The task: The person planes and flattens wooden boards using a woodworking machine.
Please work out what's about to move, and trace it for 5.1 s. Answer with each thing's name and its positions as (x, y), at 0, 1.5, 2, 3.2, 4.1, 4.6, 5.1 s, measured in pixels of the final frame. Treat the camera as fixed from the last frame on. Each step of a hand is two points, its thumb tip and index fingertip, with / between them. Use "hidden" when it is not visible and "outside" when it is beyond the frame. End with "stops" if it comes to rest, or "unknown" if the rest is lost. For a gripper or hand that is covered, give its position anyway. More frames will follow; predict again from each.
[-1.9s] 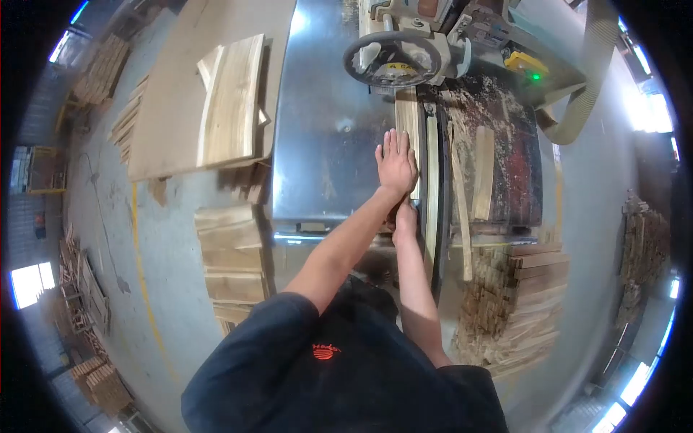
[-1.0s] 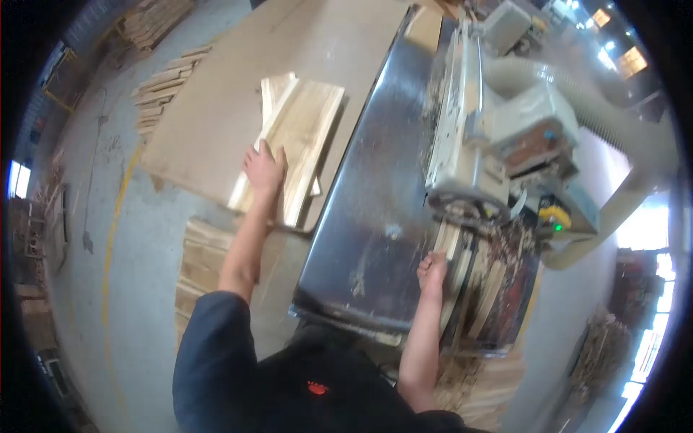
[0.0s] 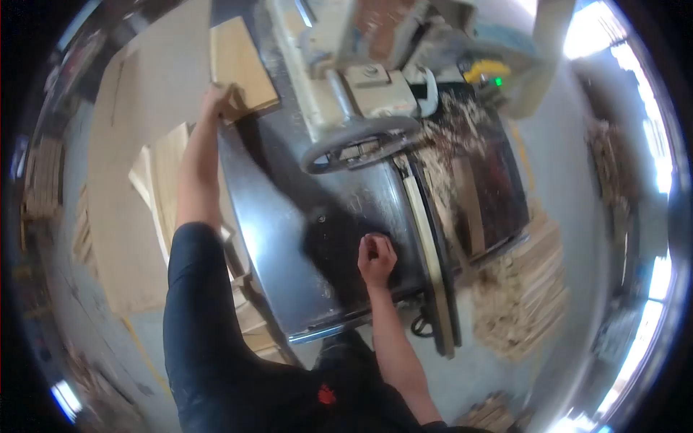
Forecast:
narrow wooden plank: hidden (269, 116) (269, 116) (366, 345) (403, 398) outside outside
tan board with bark edge: (243, 67) (410, 269) (363, 212) (368, 193) hidden hidden hidden
left hand: (231, 82)/(216, 80) (384, 265)/(369, 253) (341, 215)/(328, 200) (349, 342)/(357, 325) (382, 354)/(371, 340) outside (427, 432)/(429, 414)
right hand: (365, 237)/(369, 238) (392, 311)/(403, 284) (369, 264)/(389, 231) (381, 349)/(377, 331) (388, 398)/(391, 371) (430, 424)/(443, 387) (435, 414)/(456, 386)

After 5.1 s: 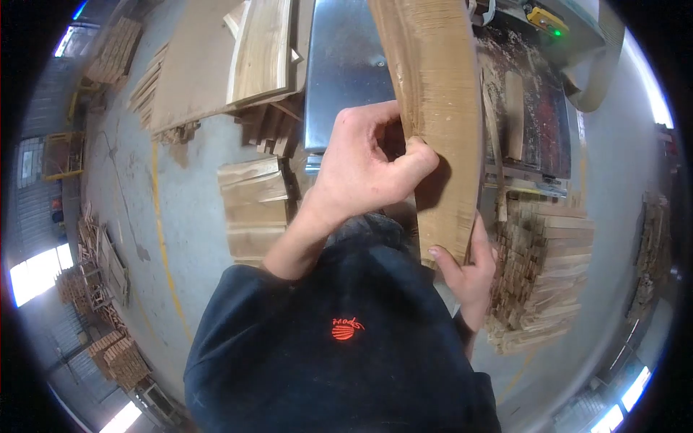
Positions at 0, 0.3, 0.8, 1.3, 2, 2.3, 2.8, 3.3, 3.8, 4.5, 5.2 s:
narrow wooden plank: (442, 108) (426, 115) (421, 130) (400, 169) (371, 145) (356, 122) (352, 116) (390, 149) (441, 124) (436, 63) (433, 49)
left hand: (423, 143)/(431, 132) (413, 140)/(415, 136) (399, 124)/(410, 127) (388, 121)/(408, 142) (414, 174)/(446, 177) (402, 152)/(375, 123) (350, 99)/(364, 109) (373, 116)/(397, 120) (443, 152)/(436, 129) (433, 45)/(428, 39) (248, 71)/(244, 84)
right hand: (430, 248)/(468, 202) (435, 243)/(471, 200) (431, 235)/(458, 188) (427, 241)/(433, 213) (415, 253)/(427, 219) (402, 196)/(412, 167) (408, 180)/(412, 166) (395, 239)/(401, 202) (437, 200)/(421, 195) (439, 96)/(427, 105) (437, 61)/(422, 72)

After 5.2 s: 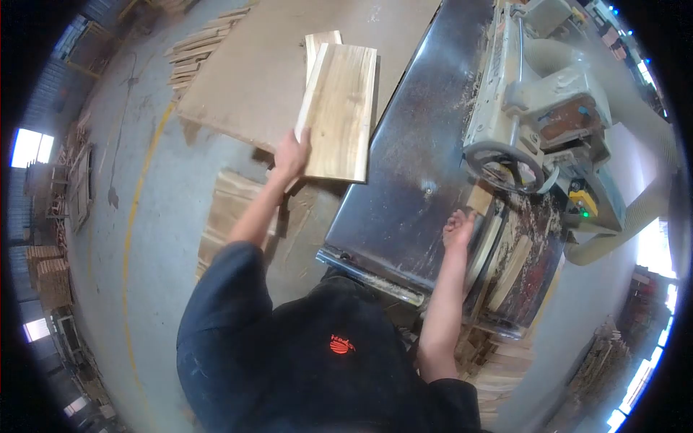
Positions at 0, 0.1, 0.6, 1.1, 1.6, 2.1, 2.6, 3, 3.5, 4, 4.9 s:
wide board with pale edges: (338, 111) (342, 131) (372, 237) (350, 266) (344, 242) (403, 258) (409, 256) (425, 243) (436, 226) (445, 206) (430, 236)
left hand: (307, 129)/(295, 134) (312, 150)/(299, 153) (340, 277)/(324, 258) (355, 298)/(385, 309) (353, 280)/(377, 279) (372, 289)/(357, 261) (382, 289)/(365, 264) (394, 272)/(379, 255) (408, 248)/(393, 231) (420, 221)/(404, 200) (402, 259)/(386, 238)
right hand: (476, 208)/(457, 209) (464, 219)/(448, 220) (386, 302)/(378, 294) (357, 390)/(353, 366) (363, 338)/(362, 311) (409, 309)/(394, 301) (404, 322)/(401, 316) (418, 314)/(425, 303) (431, 293)/(437, 282) (445, 268)/(449, 261) (427, 300)/(431, 290)

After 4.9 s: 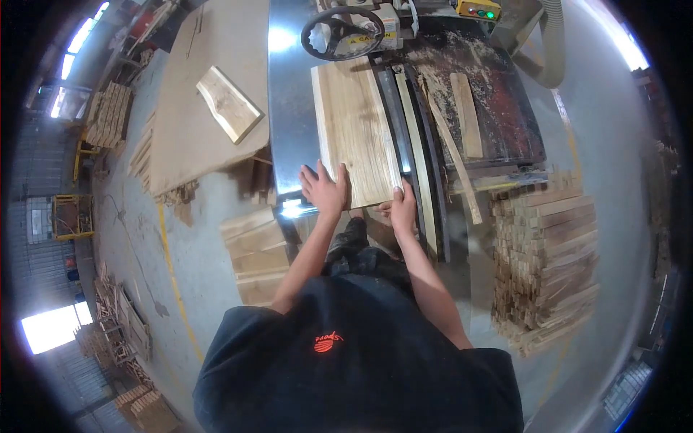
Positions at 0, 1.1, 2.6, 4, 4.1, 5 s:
wide board with pale edges: (355, 134) (350, 115) (290, 38) stops
small wavy-edged board: (230, 104) (230, 104) (217, 112) (342, 159) (352, 153) (358, 110)
left hand: (341, 167)/(317, 161) (339, 148)/(315, 142) (229, 133)/(231, 139) (345, 214)/(327, 192) (353, 209)/(335, 189) (354, 147)/(336, 131)
right hand: (397, 189)/(399, 180) (394, 171)/(399, 163) (360, 100)/(365, 103) (380, 221)/(388, 209) (386, 222)/(391, 210) (389, 157)/(396, 152)

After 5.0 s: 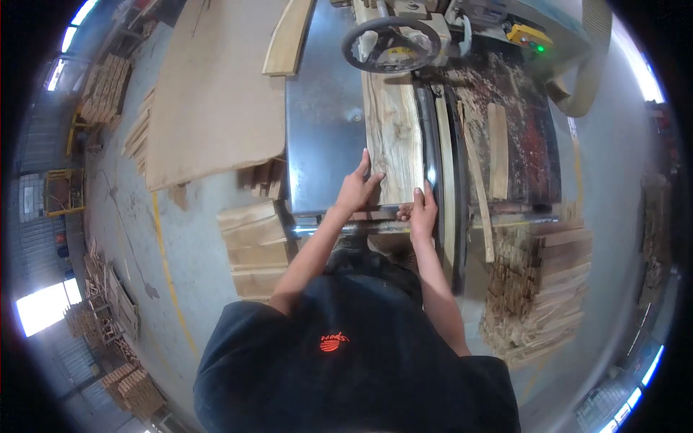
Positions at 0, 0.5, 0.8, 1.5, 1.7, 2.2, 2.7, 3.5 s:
tan board with bark edge: (289, 35) (289, 35) (298, 29) (330, 148) (343, 168) (410, 150) (408, 124) (409, 102)
small wavy-edged board: (393, 135) (381, 96) (376, 90) (379, 78) (379, 78) hidden hidden hidden
left hand: (382, 174)/(363, 150) (355, 101)/(343, 85) (302, 61)/(275, 47) (299, 199)/(331, 190) (333, 230)/(350, 213) (420, 212)/(415, 190) (420, 174)/(411, 153) (373, 165)/(369, 150)
right hand: (417, 190)/(423, 182) (414, 137)/(420, 136) (413, 118)/(420, 119) (385, 200)/(384, 190) (370, 242)/(368, 226) (424, 228)/(408, 228) (421, 187)/(404, 200) (419, 123)/(403, 137)

